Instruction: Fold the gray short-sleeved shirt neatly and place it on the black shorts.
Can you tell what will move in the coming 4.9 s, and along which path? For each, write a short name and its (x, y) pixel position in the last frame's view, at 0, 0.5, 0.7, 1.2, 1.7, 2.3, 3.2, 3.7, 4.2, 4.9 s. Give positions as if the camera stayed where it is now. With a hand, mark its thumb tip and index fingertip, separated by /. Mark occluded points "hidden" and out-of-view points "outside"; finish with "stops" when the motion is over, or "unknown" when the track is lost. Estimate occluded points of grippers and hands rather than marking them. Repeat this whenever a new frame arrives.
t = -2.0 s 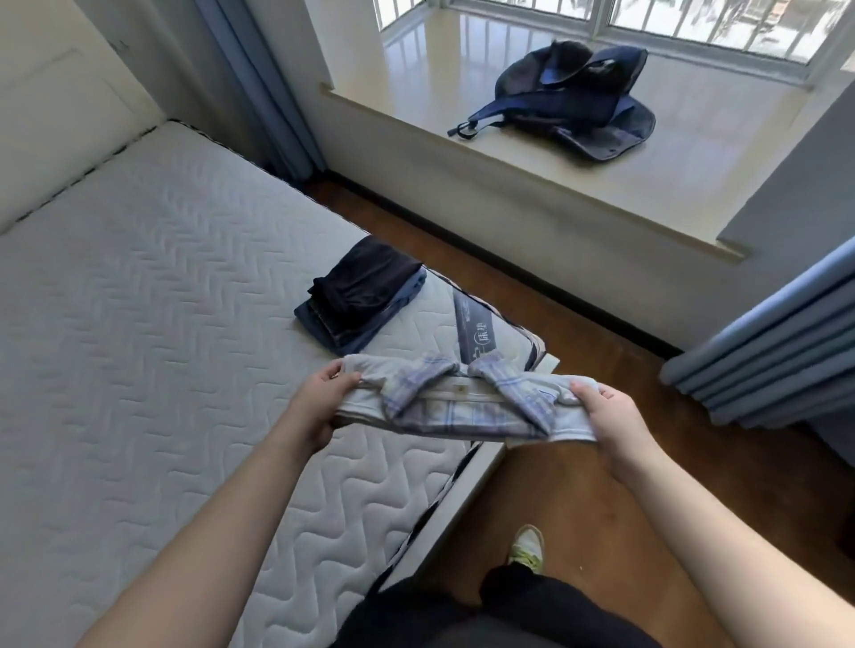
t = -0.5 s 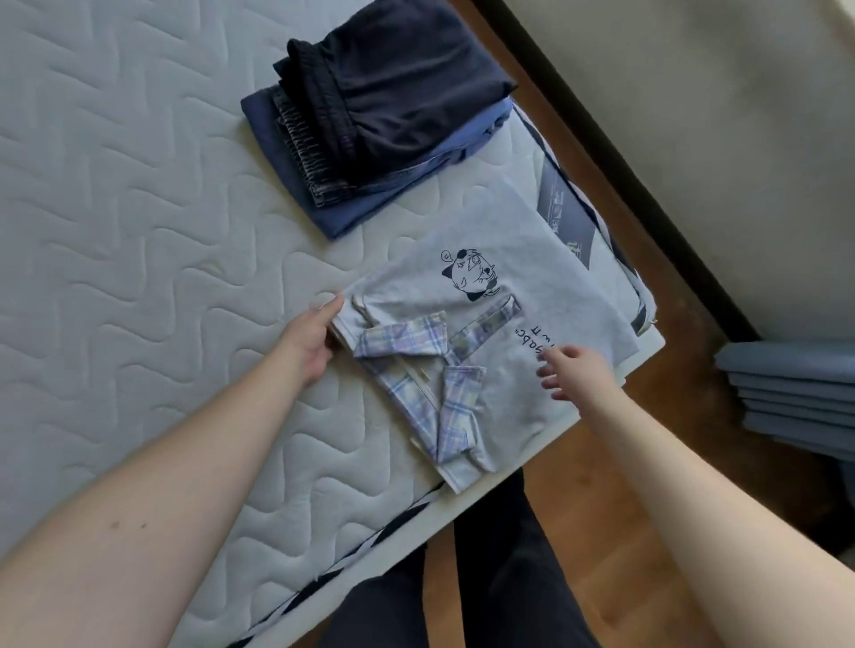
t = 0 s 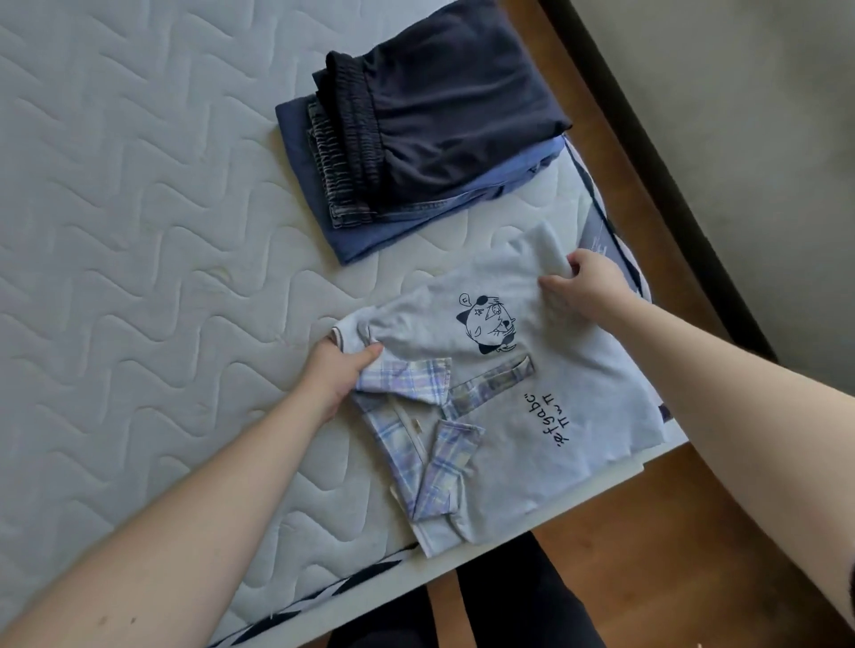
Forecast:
gray shirt with plaid collar: (501, 385) (524, 374) (531, 362) (533, 356) (541, 356) (544, 351) (523, 348) (511, 349) (515, 356) (507, 360)
left hand: (381, 347)/(372, 329) (462, 260)/(450, 257) (510, 230)/(499, 219) (568, 213)/(548, 177) (420, 274)/(406, 278) (412, 332)/(400, 327) (395, 296)/(386, 293) (393, 326)/(381, 327) (463, 275)/(441, 292) (575, 228)/(557, 223)
right hand: (539, 277)/(561, 276) (642, 319)/(653, 327) (659, 351)/(668, 361) (651, 389)/(643, 402) (606, 414)/(614, 419) (520, 476)/(514, 488) (481, 482)/(478, 490) (532, 474)/(522, 489) (656, 410)/(668, 415) (667, 379)/(668, 378)

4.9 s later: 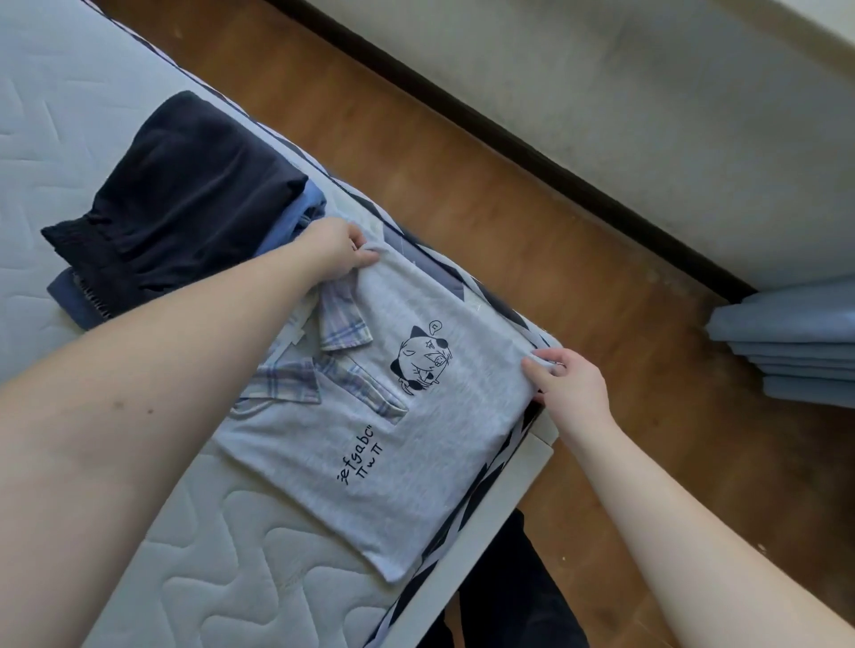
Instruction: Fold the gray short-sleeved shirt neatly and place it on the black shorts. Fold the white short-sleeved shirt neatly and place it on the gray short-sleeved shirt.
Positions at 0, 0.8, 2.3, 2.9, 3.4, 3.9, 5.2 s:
gray shirt with plaid collar: (383, 408) (388, 403) (358, 342) stops
left hand: (377, 255)/(359, 259) (370, 222)/(363, 227) unknown
right hand: (525, 357)/(529, 354) (537, 355)/(555, 368) unknown

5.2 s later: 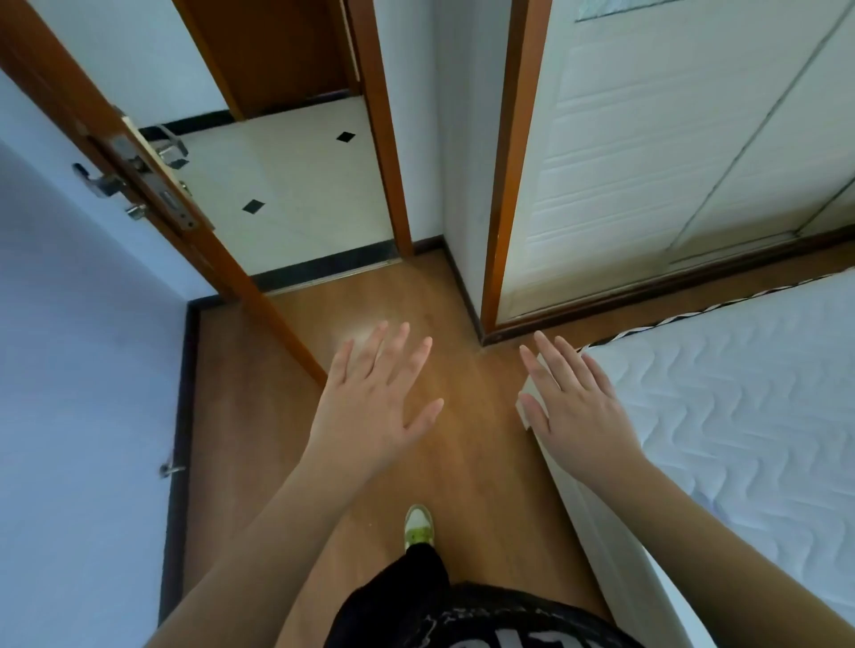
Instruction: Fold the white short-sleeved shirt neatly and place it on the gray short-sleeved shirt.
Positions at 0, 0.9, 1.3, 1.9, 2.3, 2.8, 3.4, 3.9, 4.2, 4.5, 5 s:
left hand: (440, 395)/(426, 337) (568, 167)/(577, 144) (616, 113)/(639, 101) (701, 91)/(726, 79) (803, 79)/(821, 71) outside outside outside outside outside outside
right hand: (519, 393)/(526, 358) (620, 188)/(635, 185) (640, 150)/(664, 142) (732, 127)/(763, 123) (835, 126)/outside outside outside outside outside outside outside

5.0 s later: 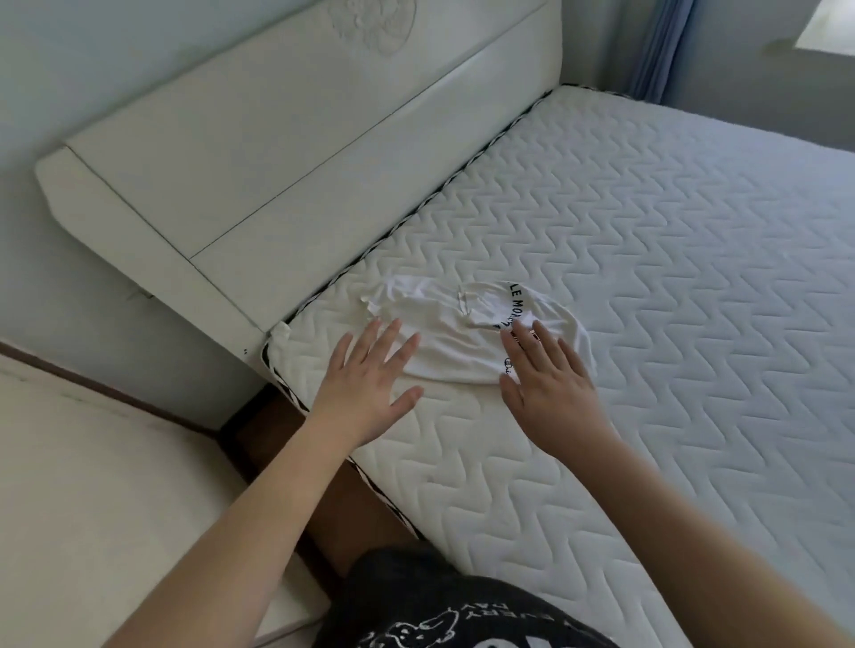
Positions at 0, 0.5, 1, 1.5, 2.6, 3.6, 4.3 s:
white T-shirt with black lettering: (474, 329) (474, 329) (474, 329) (470, 328) (460, 312) (533, 302) (540, 292)
left hand: (419, 383)/(414, 327) (353, 307)/(355, 274) (355, 295)/(360, 276) (380, 331)/(389, 313) (430, 289)/(429, 289) (567, 141)/(541, 161) (464, 160)/(464, 139)
right hand: (505, 371)/(508, 326) (402, 297)/(410, 269) (383, 286)/(392, 269) (405, 321)/(404, 311) (417, 344)/(440, 310) (614, 356)/(614, 374) (848, 280)/(835, 279)

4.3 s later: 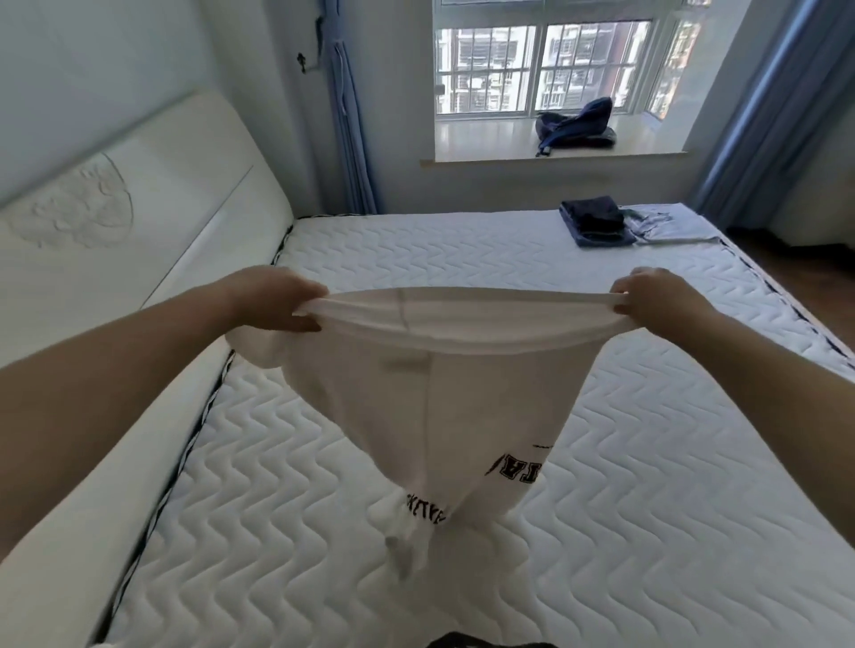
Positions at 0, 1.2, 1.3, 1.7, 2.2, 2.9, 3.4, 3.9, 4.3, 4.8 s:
white T-shirt with black lettering: (434, 401) (432, 410) (441, 411) (452, 420) (484, 378) (482, 381) (493, 402) (460, 439) (444, 418) (442, 371)
left hand: (324, 328)/(312, 310) (439, 278)/(440, 282) (439, 278)/(440, 278) (479, 290)/(482, 280) (422, 474)/(417, 485) (402, 439)/(391, 440) (414, 460)/(410, 475) (311, 387)/(309, 410) (302, 341)/(291, 345) (250, 278)/(263, 277)
right hand: (627, 301)/(618, 302) (461, 328)/(456, 344) (446, 331)/(439, 336) (452, 336)/(467, 345) (487, 275)/(487, 287) (500, 274)/(501, 281) (512, 302)/(513, 311) (570, 370)/(568, 374) (622, 376)/(635, 378) (686, 315)/(682, 314)

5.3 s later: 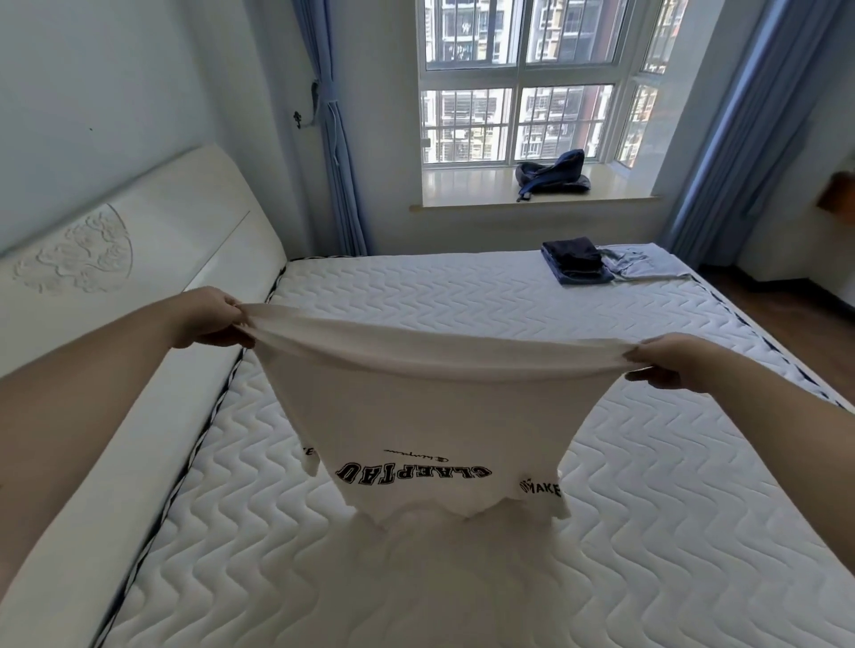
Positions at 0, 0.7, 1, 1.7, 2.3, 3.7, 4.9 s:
white T-shirt with black lettering: (430, 412) (417, 402) (422, 375) (425, 293) (426, 324) (438, 456) (442, 506)
left hand: (234, 323)/(250, 330) (223, 295)/(214, 307) (225, 273)/(234, 287) (282, 176)/(283, 188) (288, 313)/(292, 306) (327, 582)/(326, 580) outside
right hand: (628, 358)/(626, 358) (624, 333)/(634, 348) (623, 305)/(614, 300) (569, 220)/(565, 213) (575, 317)/(570, 308) (561, 561)/(565, 564) outside

